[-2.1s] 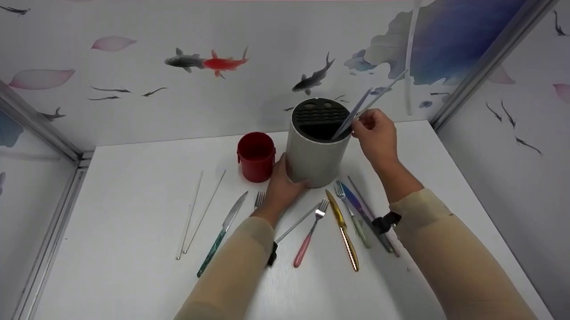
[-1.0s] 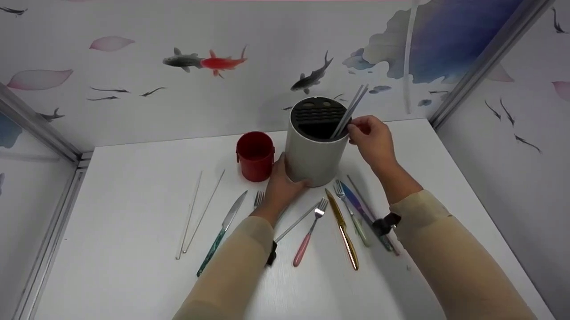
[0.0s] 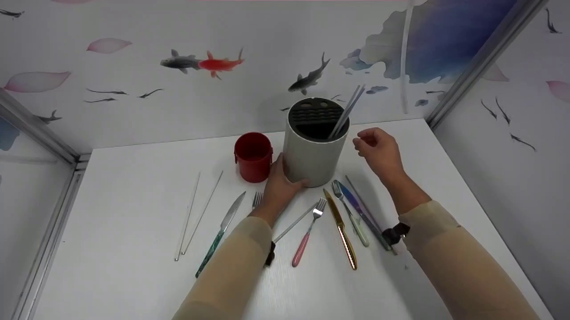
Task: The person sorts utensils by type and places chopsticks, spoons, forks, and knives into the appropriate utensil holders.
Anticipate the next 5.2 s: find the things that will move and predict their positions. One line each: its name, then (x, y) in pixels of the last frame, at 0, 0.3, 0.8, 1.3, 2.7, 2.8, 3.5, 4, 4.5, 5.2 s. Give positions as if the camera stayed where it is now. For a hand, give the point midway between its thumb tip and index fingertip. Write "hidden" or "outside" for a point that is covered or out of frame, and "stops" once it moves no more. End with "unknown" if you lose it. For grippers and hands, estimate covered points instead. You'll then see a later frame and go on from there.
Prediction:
pink chopstick: (370, 213) (370, 213) (370, 213) (370, 213) (370, 213) (370, 213) (368, 213) (369, 211) (373, 208) (369, 190)
right hand: (359, 140) (362, 147) (370, 162) (371, 178) (370, 208) (370, 208) (370, 210) (369, 209) (371, 204) (369, 182)

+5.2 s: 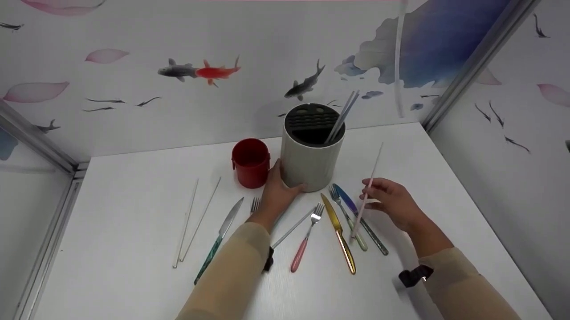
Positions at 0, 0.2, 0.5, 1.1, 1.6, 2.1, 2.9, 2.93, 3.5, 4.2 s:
pink chopstick: (366, 194) (368, 186) (373, 172) (384, 136) (395, 116) (374, 109) (349, 118) (343, 120) stops
right hand: (366, 186) (366, 182) (373, 168) (385, 133) (392, 114) (367, 111) (348, 124) (348, 124) (348, 125) (348, 129)

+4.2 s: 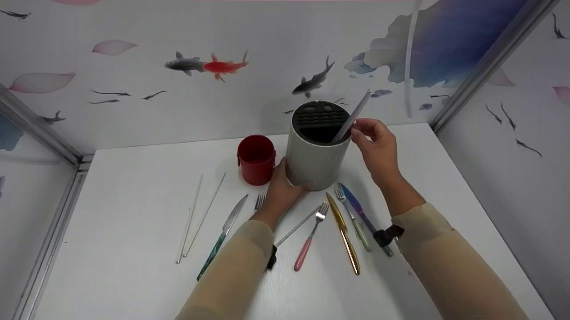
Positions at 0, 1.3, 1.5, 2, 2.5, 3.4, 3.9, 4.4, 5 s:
left hand: (302, 170) (299, 163) (281, 154) (258, 154) (260, 158) stops
right hand: (356, 128) (359, 144) (363, 158) (380, 193) (392, 212) (373, 224) stops

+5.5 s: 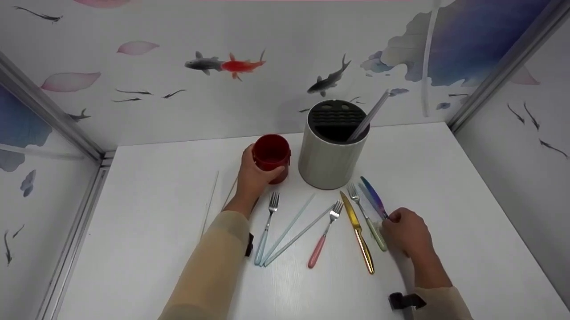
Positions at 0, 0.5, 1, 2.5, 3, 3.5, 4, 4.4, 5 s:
iridescent blue knife: (387, 216) (394, 211) (386, 187) (309, 138) (295, 147) (291, 151) stops
right hand: (390, 223) (395, 215) (382, 194) (301, 146) (292, 152) (292, 152) (293, 156) (293, 161) (296, 163)

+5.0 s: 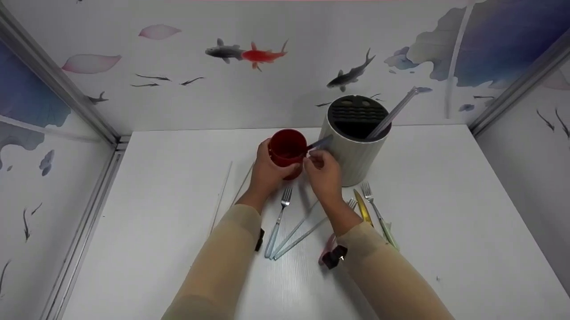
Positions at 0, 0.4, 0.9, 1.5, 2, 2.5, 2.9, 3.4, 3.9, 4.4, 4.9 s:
right hand: (311, 158) (319, 160) (344, 169) (383, 179) (391, 200) (392, 206) (387, 213) (383, 221) stops

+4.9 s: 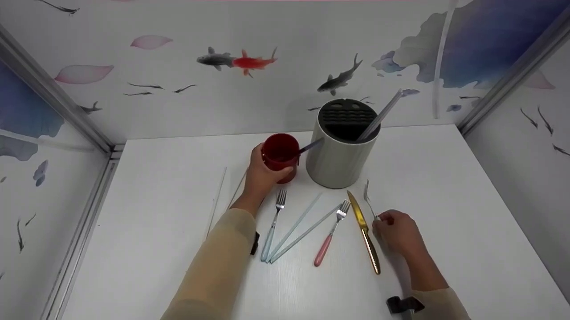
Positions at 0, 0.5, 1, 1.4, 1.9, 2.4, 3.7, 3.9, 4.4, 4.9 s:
green-handled fork: (376, 218) (372, 203) (365, 179) (338, 163) (317, 143) (299, 139) (278, 160) stops
right hand: (379, 222) (373, 208) (362, 186) (335, 170) (312, 153) (297, 146) (286, 159) (286, 159) (287, 159) (295, 159)

